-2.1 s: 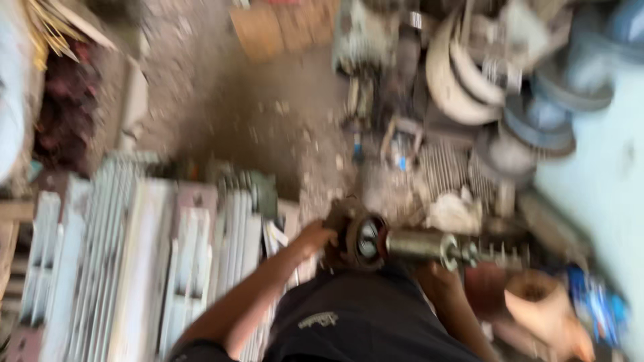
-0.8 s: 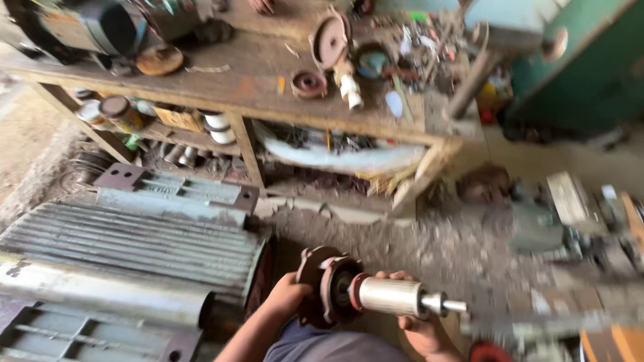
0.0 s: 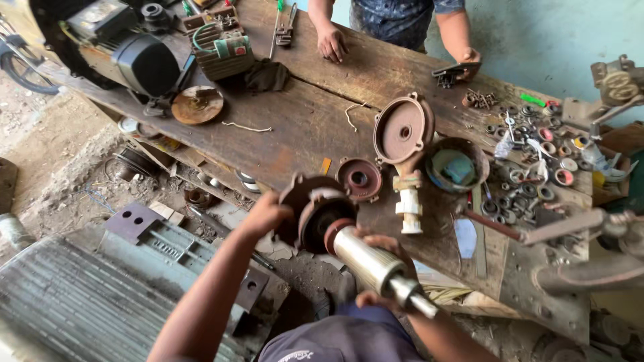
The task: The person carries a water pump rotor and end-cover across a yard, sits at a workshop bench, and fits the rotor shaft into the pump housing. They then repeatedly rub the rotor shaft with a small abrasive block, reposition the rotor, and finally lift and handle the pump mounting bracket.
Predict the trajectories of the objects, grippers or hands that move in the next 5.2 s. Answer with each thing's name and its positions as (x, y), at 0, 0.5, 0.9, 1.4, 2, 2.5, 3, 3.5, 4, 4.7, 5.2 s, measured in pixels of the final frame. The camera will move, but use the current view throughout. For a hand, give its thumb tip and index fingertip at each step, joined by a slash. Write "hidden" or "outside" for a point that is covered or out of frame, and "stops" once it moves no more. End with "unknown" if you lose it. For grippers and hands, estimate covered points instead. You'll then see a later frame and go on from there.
steel rotor with shaft: (364, 261) (321, 165) (299, 142) (299, 148) (289, 142) (298, 146) (296, 149) (299, 143) (298, 144) (309, 170) (351, 112)
rusty pump mounting bracket: (315, 213) (304, 133) (320, 103) (320, 103) (320, 104) (321, 102) (314, 91) (314, 91) (314, 91) (316, 111) (355, 59)
left hand: (289, 214)/(299, 208) (291, 118)/(293, 119) (316, 91)/(320, 92) (311, 95)/(318, 94) (312, 96)/(320, 96) (314, 95)/(322, 94) (291, 129)/(277, 108) (259, 161)/(244, 146) (282, 97)/(282, 106) (317, 125)/(318, 126) (354, 68)/(346, 76)
right hand: (360, 305)/(368, 242) (315, 188)/(313, 156) (296, 147)/(289, 139) (296, 154)/(290, 147) (305, 177)/(301, 149) (290, 174)/(290, 143) (288, 175)/(288, 146) (290, 168)/(292, 139) (288, 162)/(294, 142) (294, 175)/(328, 170) (337, 118)/(362, 110)

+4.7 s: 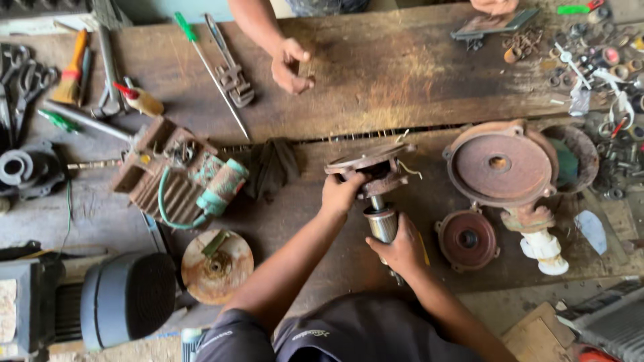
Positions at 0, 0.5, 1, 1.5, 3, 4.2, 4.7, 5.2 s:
steel rotor with shaft: (383, 227) (376, 124) (376, 122) (378, 116) (382, 188) (371, 193) (381, 207) (380, 204)
rusty pump mounting bracket: (369, 171) (360, 61) (353, 60) (356, 61) (333, 40) (327, 35) (323, 44) (323, 44)
small metal seal ring: hidden hidden hidden hidden hidden (342, 74) (330, 82) (338, 81)
left hand: (365, 175)/(357, 168) (357, 69)/(340, 78) (354, 66)/(345, 74) (352, 67)/(343, 76) (318, 27)/(343, 46) (327, 50)/(326, 69) (348, 83)/(334, 71) (343, 82)/(329, 81)
right hand: (368, 239)/(398, 211) (364, 139)/(386, 112) (366, 139)/(390, 111) (364, 132)/(394, 104) (367, 195)/(376, 169) (357, 201)/(380, 183) (366, 217)/(395, 195) (365, 215)/(393, 193)

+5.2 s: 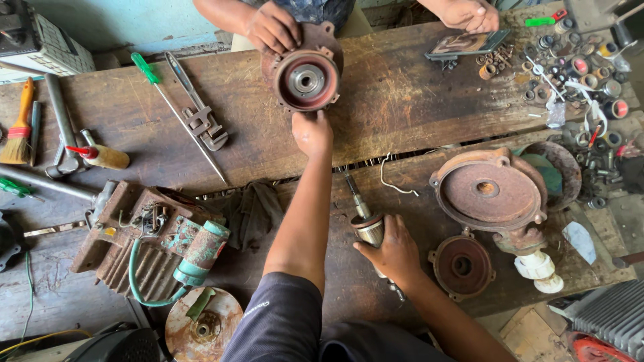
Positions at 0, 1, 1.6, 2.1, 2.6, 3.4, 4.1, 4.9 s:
steel rotor with shaft: (372, 235) (365, 255) (379, 248) (386, 234) (392, 226) (397, 232) (397, 233) (384, 222)
small metal seal ring: (316, 109) (333, 105) (430, 130) stops
left hand: (322, 109)/(307, 109) (360, 264)/(342, 227) (364, 261)/(355, 229) (341, 300)/(335, 280) (315, 320)/(312, 304) (315, 309)/(310, 295) (304, 306)/(296, 311) (403, 243)/(365, 228)
right hand: (358, 247)/(384, 221) (327, 113)/(335, 92) (371, 268)/(391, 230) (381, 246)/(403, 204) (374, 222)/(378, 204) (385, 233)/(377, 203) (392, 242)/(386, 224) (396, 236)/(381, 212)

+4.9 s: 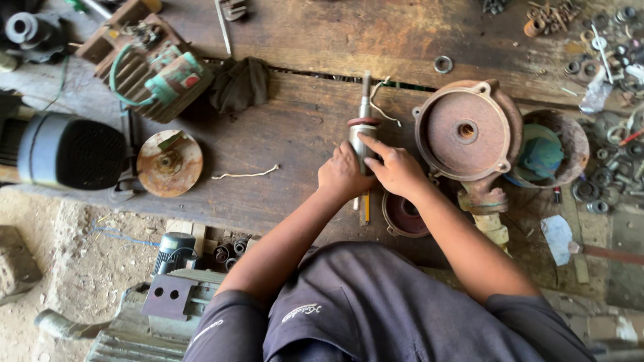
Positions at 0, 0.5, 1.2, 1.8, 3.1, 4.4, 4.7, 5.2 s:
steel rotor with shaft: (362, 147) (273, 192) (272, 193) (276, 196) (272, 197) (263, 187) stops
dark dirty rag: (240, 84) (240, 84) (293, 111) (324, 149) (317, 172) (331, 130) (335, 160) (337, 152)
left hand: (374, 175)/(345, 150) (274, 221)/(262, 186) (288, 204)/(265, 184) (293, 204)/(268, 188) (289, 204)/(264, 187) (286, 196)/(259, 178) stops
right hand: (367, 161)/(361, 133) (279, 167)/(280, 158) (325, 136)/(310, 120) (324, 186)/(315, 167) (320, 191)/(314, 177) (314, 161)/(313, 156) (313, 179)/(311, 171) (337, 146)/(338, 143)

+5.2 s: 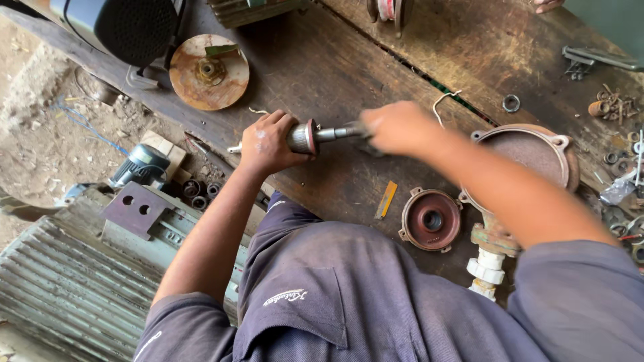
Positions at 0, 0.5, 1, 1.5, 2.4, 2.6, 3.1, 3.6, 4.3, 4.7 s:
steel rotor with shaft: (294, 139) (299, 144) (291, 152) (280, 146) (284, 145) (281, 143) (303, 136) (294, 136) (290, 145) (292, 158)
dark dirty rag: (370, 139) (333, 36) (298, 69) stops
green and tan sandpaper piece: (221, 50) (221, 50) (221, 50) (221, 50) (221, 50) (221, 50) (221, 50) (275, 54) (386, 199) (370, 183)
left hand: (309, 157)/(294, 127) (311, 162)/(297, 131) (302, 171)/(290, 143) (292, 174)/(293, 136) (314, 160)/(304, 128) (308, 158)/(309, 136) (338, 163)/(343, 140) (329, 160)/(325, 128) (320, 176)/(319, 133) (315, 183)/(313, 135)
right hand: (380, 133)/(381, 130) (356, 14)/outside (411, 206)/(417, 186) (400, 305)/(410, 288) (333, 197)/(343, 192) (290, 174)/(295, 163) (264, 105)/(262, 90) (285, 58)/(286, 52) (390, 203)/(390, 197) (376, 187)/(373, 181)

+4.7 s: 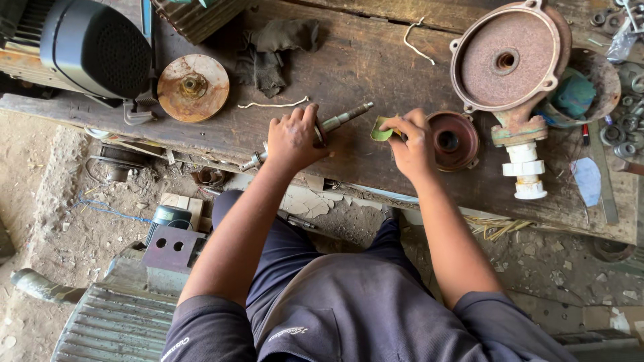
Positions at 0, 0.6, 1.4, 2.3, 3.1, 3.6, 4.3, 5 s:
steel rotor with shaft: (300, 139) (305, 142) (306, 144) (308, 146) (309, 149) (310, 151) (311, 153) (314, 157)
green and tan sandpaper piece: (381, 130) (357, 116) (344, 117) (361, 111) (359, 112) (353, 118) (370, 113) (353, 129)
left hand: (330, 155)/(311, 109) (323, 159)/(306, 129) (326, 158)/(305, 134) (326, 162)/(305, 134) (330, 163)/(308, 134) (330, 163)/(309, 133) (318, 159)/(309, 130) (315, 162)/(312, 133)
right hand: (390, 135)/(384, 127) (351, 127)/(354, 112) (352, 132)/(343, 115) (360, 126)/(353, 111) (362, 126)/(351, 115) (357, 135)/(348, 120) (368, 131)/(363, 117) (359, 144)/(354, 127)

